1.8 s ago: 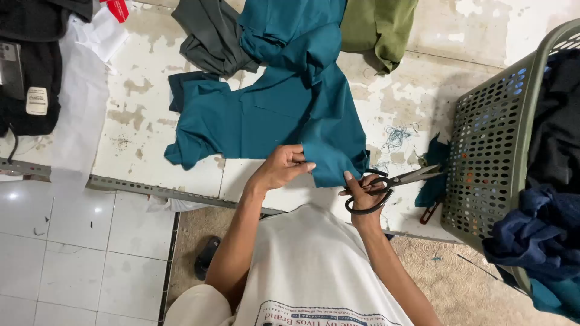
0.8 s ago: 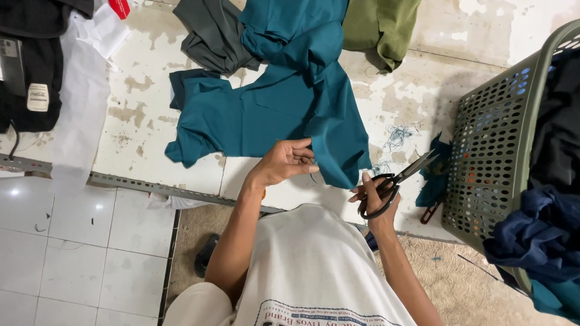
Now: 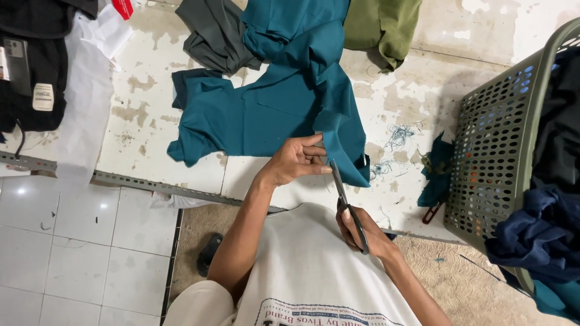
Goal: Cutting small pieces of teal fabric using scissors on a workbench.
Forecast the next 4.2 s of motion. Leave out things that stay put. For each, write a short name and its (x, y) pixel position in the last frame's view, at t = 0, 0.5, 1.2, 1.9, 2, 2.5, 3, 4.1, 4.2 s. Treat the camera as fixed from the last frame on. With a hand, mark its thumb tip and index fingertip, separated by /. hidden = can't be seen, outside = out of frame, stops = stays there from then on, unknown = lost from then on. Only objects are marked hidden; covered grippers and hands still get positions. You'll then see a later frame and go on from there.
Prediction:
black-handled scissors: (345, 204) (346, 202) (345, 196) (345, 196) (345, 196) (346, 196) (346, 196) (363, 181) (361, 181)
left hand: (324, 173)/(327, 135) (334, 179)/(339, 139) (336, 184)/(343, 143) (334, 184)/(342, 142) (334, 184)/(342, 143) (334, 185)/(342, 142) (331, 184)/(339, 143) (268, 182)/(269, 180) (277, 176)/(274, 169)
right hand: (344, 206)/(341, 236) (346, 205)/(343, 236) (345, 202)/(341, 231) (345, 202)/(343, 232) (344, 203)/(345, 233) (344, 204)/(346, 231) (343, 203)/(347, 230) (348, 178)/(353, 195) (345, 180)/(351, 194)

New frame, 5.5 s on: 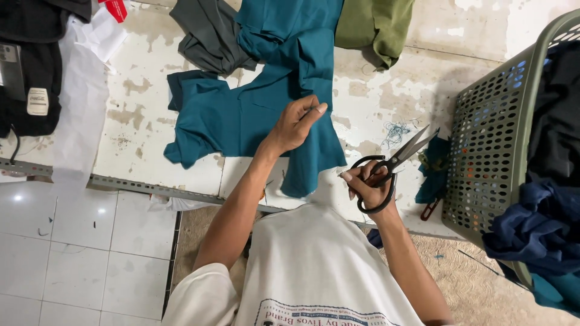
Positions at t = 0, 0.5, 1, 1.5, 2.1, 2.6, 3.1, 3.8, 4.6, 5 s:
black-handled scissors: (391, 164) (395, 163) (432, 163) (412, 154) (423, 149) (400, 134) (408, 135) (400, 130) (406, 129) (415, 128)
left hand: (324, 104)/(313, 123) (327, 103)/(316, 123) (305, 101)/(298, 124) (312, 108)/(305, 131) (316, 114)/(310, 136) (334, 133)/(316, 157) (333, 133)/(302, 159) (340, 136)/(306, 166) (333, 131)/(307, 160) (332, 133)/(306, 161)
right hand: (346, 175)/(366, 179) (345, 164)/(366, 171) (380, 154)/(398, 169) (358, 152)/(379, 162) (372, 153)/(387, 163) (339, 155)/(366, 157) (350, 146)/(375, 154) (337, 148)/(367, 151) (344, 141)/(371, 147) (354, 137)/(381, 143)

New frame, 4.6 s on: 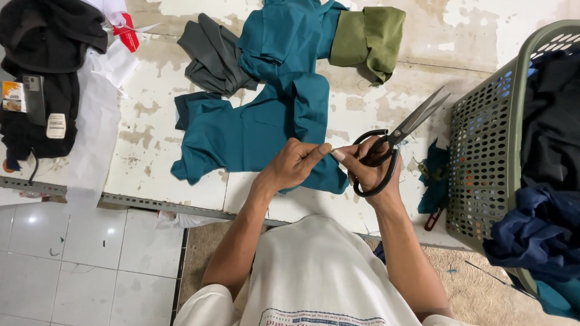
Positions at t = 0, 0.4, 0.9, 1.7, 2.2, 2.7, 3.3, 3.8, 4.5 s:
black-handled scissors: (394, 139) (403, 137) (409, 139) (410, 140) (400, 143) (394, 145) (443, 137) (420, 128) (423, 126)
left hand: (325, 143)/(303, 172) (324, 145)/(302, 172) (324, 140)/(304, 168) (324, 143)/(304, 170) (339, 165)/(329, 175) (333, 169)/(324, 175) (324, 148)/(326, 154) (325, 146)/(327, 152) (340, 130)/(342, 129)
right hand: (336, 152)/(362, 157) (347, 148)/(372, 153) (353, 154)/(377, 160) (351, 157)/(373, 163) (344, 157)/(367, 162) (344, 154)/(365, 162) (391, 129)/(410, 143) (360, 143)/(384, 149) (360, 141)/(384, 146)

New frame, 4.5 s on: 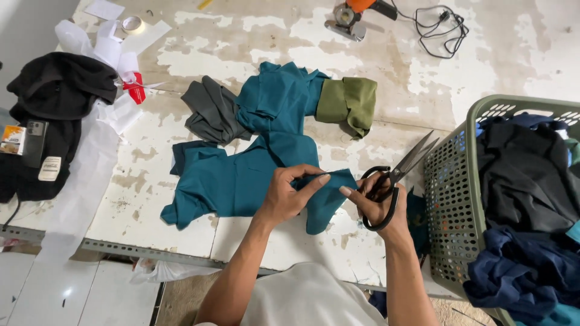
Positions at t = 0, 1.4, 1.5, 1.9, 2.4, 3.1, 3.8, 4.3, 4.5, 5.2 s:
black-handled scissors: (395, 176) (397, 174) (400, 173) (394, 178) (410, 179) (391, 179) (389, 177) (380, 179) (370, 184) (403, 168)
left hand: (327, 177)/(328, 177) (337, 185)/(338, 180) (332, 190)/(331, 183) (332, 201)/(328, 191) (332, 208)/(328, 202) (333, 206)/(330, 208) (328, 219)/(327, 215) (327, 208)/(325, 207) (327, 207)/(325, 208) (321, 198)/(319, 200)
right hand: (344, 188)/(365, 193) (342, 188)/(367, 193) (344, 186)/(370, 193) (345, 192)/(369, 198) (360, 186)/(382, 198) (342, 202)/(366, 204) (347, 191)/(366, 196) (341, 204)/(359, 203) (334, 203)/(350, 204) (362, 180)/(378, 185)

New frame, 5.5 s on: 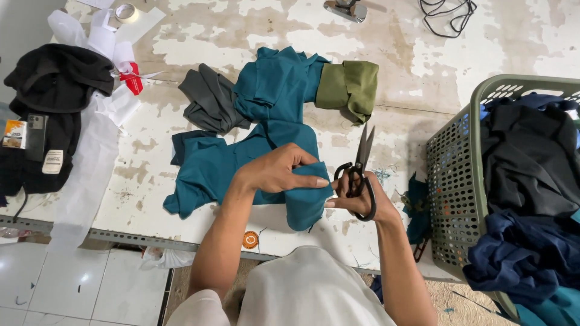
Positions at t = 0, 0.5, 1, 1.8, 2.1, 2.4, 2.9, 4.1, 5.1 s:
black-handled scissors: (358, 170) (386, 164) (407, 162) (448, 159) (462, 157) (489, 150) (388, 162) (438, 154) (363, 167)
large teal fabric piece: (249, 160) (242, 150) (237, 150) (249, 162) (250, 165) (251, 163) (251, 159) (247, 158) (244, 157)
left hand: (322, 178)/(317, 182) (305, 169)/(303, 169) (302, 174)/(297, 171) (313, 189)/(311, 180) (317, 200)/(317, 175) (317, 198)/(289, 173) (320, 183)/(305, 188) (311, 184)/(309, 186) (319, 157)/(323, 165)
right hand: (330, 200)/(348, 194) (338, 178)/(359, 184) (356, 168)/(373, 178) (388, 157)/(404, 172) (398, 153)/(415, 170) (424, 140)/(439, 161) (344, 184)/(364, 183) (378, 158)/(397, 167) (322, 192)/(341, 190)

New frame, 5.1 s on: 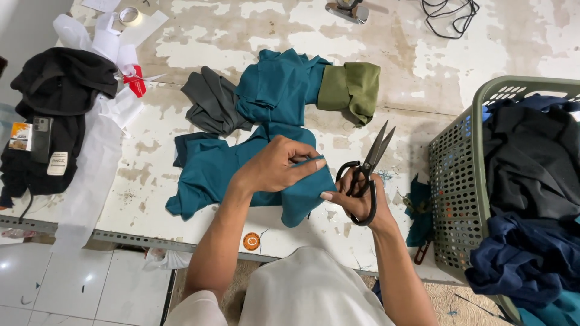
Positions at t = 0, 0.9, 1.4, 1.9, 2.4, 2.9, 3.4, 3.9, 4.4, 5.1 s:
black-handled scissors: (365, 169) (363, 192) (360, 207) (351, 211) (345, 209) (343, 210) (345, 208) (347, 208) (395, 179) (365, 160)
left hand: (321, 159)/(324, 167) (321, 124)/(321, 138) (319, 117)/(321, 129) (327, 125)/(332, 123) (336, 133)/(336, 128) (346, 134)/(343, 130) (348, 133)/(345, 126) (344, 131)/(342, 135) (324, 114)/(327, 110) (323, 177)/(327, 168)
right hand: (324, 194)/(343, 192) (318, 205)/(336, 209) (317, 208)/(332, 216) (321, 214)/(326, 237) (335, 215)/(328, 235) (332, 216)/(337, 242) (333, 217)/(338, 242) (340, 215)/(329, 235) (383, 172)/(357, 201) (332, 163)/(342, 184)

